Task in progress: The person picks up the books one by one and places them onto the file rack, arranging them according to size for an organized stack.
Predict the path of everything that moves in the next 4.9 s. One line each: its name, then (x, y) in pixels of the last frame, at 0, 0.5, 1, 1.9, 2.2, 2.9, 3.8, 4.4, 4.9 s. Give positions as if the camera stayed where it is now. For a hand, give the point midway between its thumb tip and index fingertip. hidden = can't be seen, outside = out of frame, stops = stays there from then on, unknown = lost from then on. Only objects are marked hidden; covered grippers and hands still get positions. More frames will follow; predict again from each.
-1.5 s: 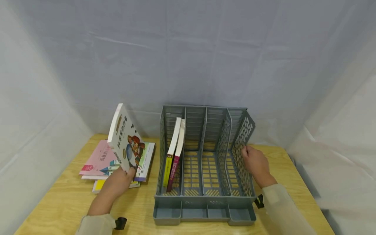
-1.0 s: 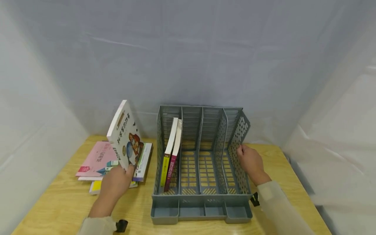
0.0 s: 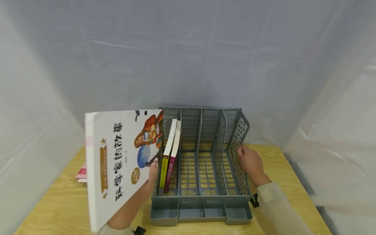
white picture book with cartoon figure: (141, 142) (152, 144) (174, 151) (166, 156) stops
pink picture book with crab: (82, 172) (82, 172) (82, 172) (82, 172) (82, 172) (82, 172) (117, 161) (109, 166) (113, 167)

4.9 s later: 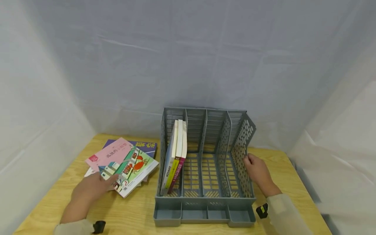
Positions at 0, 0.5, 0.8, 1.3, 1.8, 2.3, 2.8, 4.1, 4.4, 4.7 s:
pink picture book with crab: (122, 164) (123, 164) (123, 163) (136, 155) (129, 138) (136, 144) (133, 145) (130, 141) stops
left hand: (112, 180) (115, 189) (119, 188) (123, 161) (130, 155) (136, 161) (134, 160) (129, 161) stops

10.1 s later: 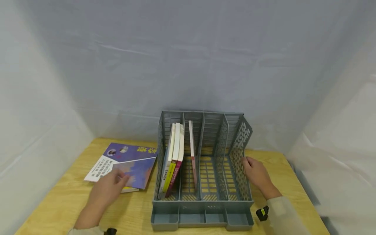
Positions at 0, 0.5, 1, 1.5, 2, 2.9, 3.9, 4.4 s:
purple and white art book: (123, 165) (124, 165) (119, 169) (118, 169) (118, 170) (120, 144) (111, 151) (99, 132)
left hand: (125, 175) (94, 174) (93, 177) (92, 177) (92, 178) (99, 149) (106, 160) (92, 143)

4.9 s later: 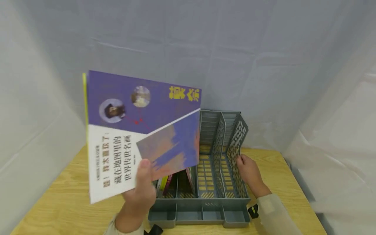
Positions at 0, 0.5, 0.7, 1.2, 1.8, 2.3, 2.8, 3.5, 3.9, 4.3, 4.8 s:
purple and white art book: hidden (173, 133) (181, 135) (196, 154) (189, 148) (188, 153) (189, 158) stops

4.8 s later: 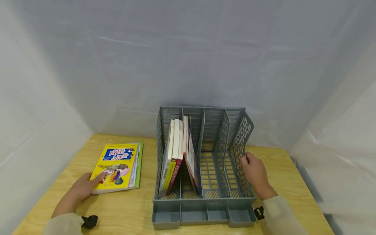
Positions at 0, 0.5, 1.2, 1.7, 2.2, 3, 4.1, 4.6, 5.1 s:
yellow book with blue title panel: (113, 167) (113, 167) (113, 167) (106, 166) (121, 151) (110, 151) (91, 137) (93, 175) (211, 159)
left hand: (98, 170) (98, 171) (97, 171) (88, 169) (113, 165) (112, 172) (103, 151) (135, 153) (211, 162)

